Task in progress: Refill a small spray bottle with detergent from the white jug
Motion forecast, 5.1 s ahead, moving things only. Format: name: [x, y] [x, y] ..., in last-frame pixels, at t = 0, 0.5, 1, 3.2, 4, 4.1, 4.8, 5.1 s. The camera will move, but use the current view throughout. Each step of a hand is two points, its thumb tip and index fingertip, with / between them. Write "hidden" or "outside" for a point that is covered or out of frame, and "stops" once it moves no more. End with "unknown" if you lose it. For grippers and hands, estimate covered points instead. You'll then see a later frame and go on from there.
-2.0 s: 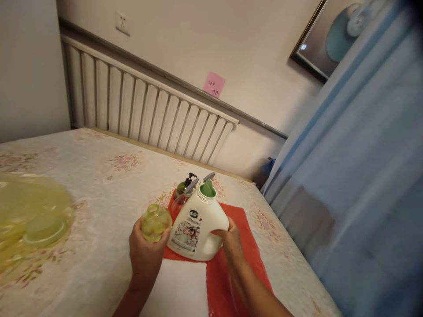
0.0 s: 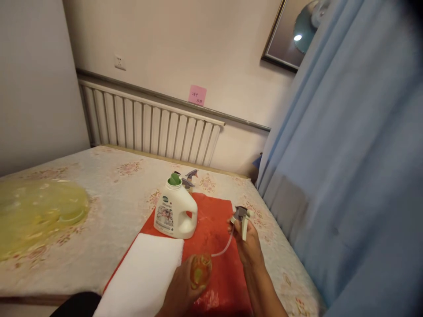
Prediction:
grey trigger spray head with tube: [241, 217] [220, 235] [212, 254] [206, 255] stops
left hand: [200, 283]/[195, 257] [202, 286]/[199, 258] [201, 287]/[199, 258] [207, 283]/[203, 265] [202, 267]/[205, 266] [202, 267]/[205, 265] [204, 268]/[205, 253] [202, 267]/[206, 257]
right hand: [235, 220]/[233, 215] [213, 237]/[212, 234] [207, 259]/[204, 257] [202, 263]/[206, 255] stops

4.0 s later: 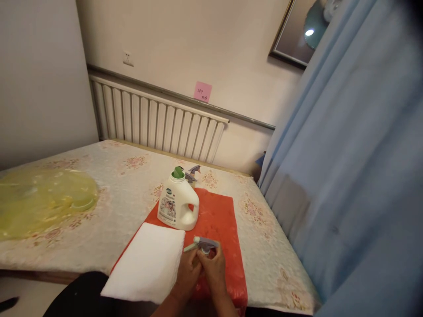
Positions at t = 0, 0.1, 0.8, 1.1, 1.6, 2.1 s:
left hand: [201, 256]/[204, 255] [201, 256]/[205, 254] [203, 257]/[205, 243] [202, 256]/[206, 246] stops

